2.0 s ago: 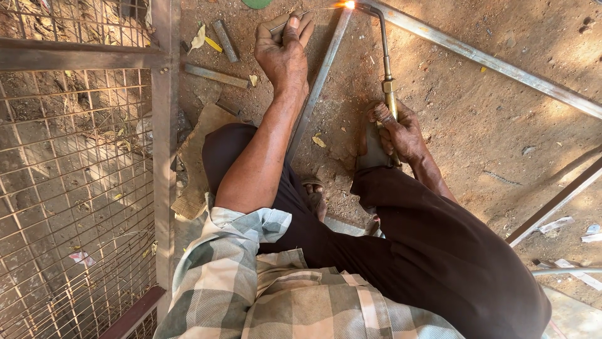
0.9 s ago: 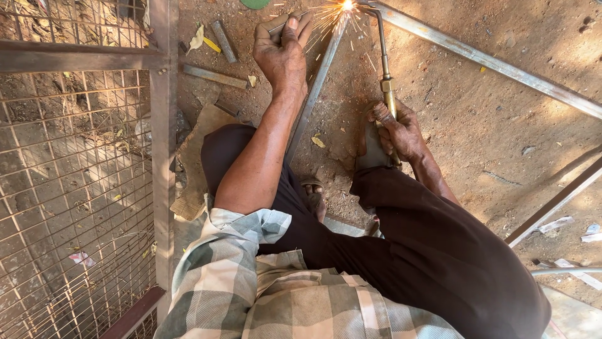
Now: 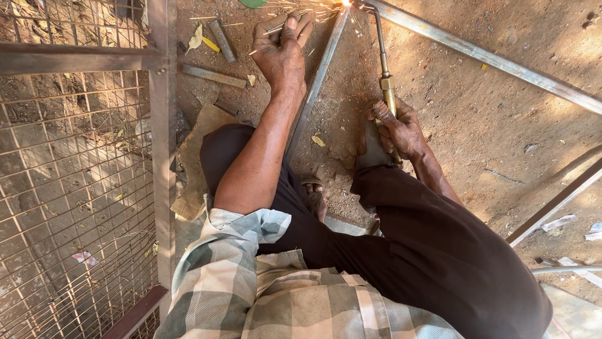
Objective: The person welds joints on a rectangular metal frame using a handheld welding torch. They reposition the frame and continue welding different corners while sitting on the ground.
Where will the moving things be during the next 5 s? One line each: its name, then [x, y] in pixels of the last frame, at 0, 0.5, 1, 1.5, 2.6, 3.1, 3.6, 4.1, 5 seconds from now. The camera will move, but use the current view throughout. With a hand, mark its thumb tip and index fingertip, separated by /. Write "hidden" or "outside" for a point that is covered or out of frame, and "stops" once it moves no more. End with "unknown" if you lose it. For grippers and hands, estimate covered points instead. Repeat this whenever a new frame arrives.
left hand: [292, 19]/[288, 16] [292, 18]/[288, 13] [292, 15]/[288, 12] [291, 14]/[286, 9] [290, 12]/[287, 9] [291, 8]/[287, 3] outside outside [288, 3]/outside
right hand: [376, 108]/[371, 112] [377, 108]/[371, 110] [377, 109]/[371, 111] [377, 108]/[371, 110] [377, 108]/[370, 107] [377, 107]/[370, 107] [378, 109]/[371, 107] [375, 108]/[369, 107] [376, 112]/[373, 96]

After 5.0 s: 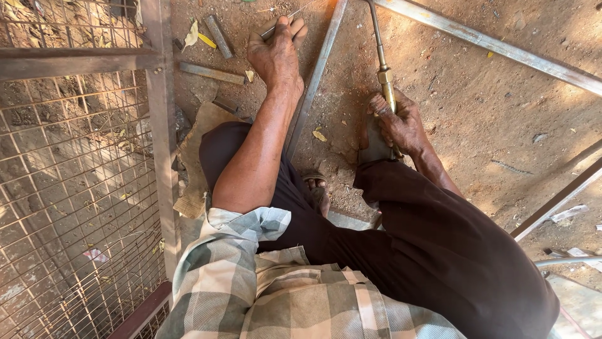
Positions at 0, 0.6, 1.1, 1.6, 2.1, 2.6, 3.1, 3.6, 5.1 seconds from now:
brass gas welding torch: [385, 77] [383, 78] [445, 150] outside outside outside outside outside outside
thin metal filler rod: [290, 16] [276, 15] [328, 134] outside outside outside outside [582, 136] [569, 144]
left hand: outside outside [308, 152]/[294, 143] outside outside outside outside [581, 141]/[564, 138] [567, 152]/[555, 144]
right hand: [378, 104]/[375, 88] [375, 102]/[371, 98] [425, 185]/[425, 171] outside outside outside outside outside outside

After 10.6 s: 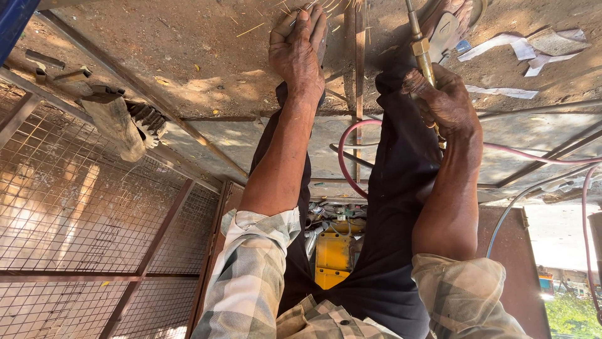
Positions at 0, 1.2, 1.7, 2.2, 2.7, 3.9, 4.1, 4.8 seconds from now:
brass gas welding torch: [420, 48] [420, 49] [423, 49] [420, 48] [422, 48] [418, 49] [420, 61] outside
thin metal filler rod: [309, 7] [307, 9] [308, 10] [307, 10] [312, 7] [300, 8] [302, 34] [462, 255]
left hand: [305, 21]/[300, 14] [301, 23]/[298, 18] [301, 24]/[297, 20] [301, 24]/[296, 19] [307, 20]/[303, 15] [298, 24]/[293, 18] [279, 52]/[261, 37] [457, 284]/[429, 254]
right hand: [419, 92]/[411, 74] [420, 94]/[412, 70] [421, 95]/[414, 72] [421, 94]/[413, 71] [424, 94]/[413, 70] [416, 88]/[409, 73] [412, 94]/[410, 90] outside

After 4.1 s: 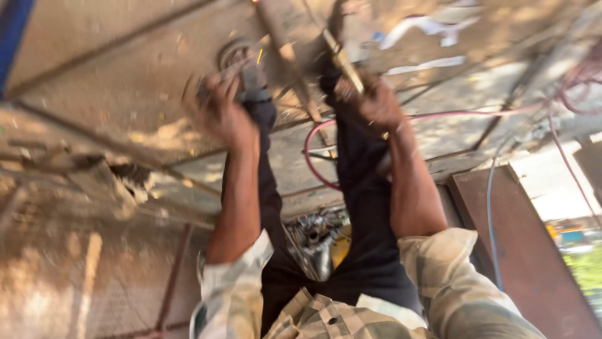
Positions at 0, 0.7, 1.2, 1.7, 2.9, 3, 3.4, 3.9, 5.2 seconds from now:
brass gas welding torch: [342, 60] outside outside outside outside outside outside outside outside
thin metal filler rod: [235, 66] [381, 201] outside outside hidden hidden hidden hidden hidden
left hand: [220, 85]/[201, 78] [377, 223]/[342, 204] outside outside outside outside outside outside outside
right hand: [345, 89]/[344, 86] outside outside outside outside outside outside outside outside

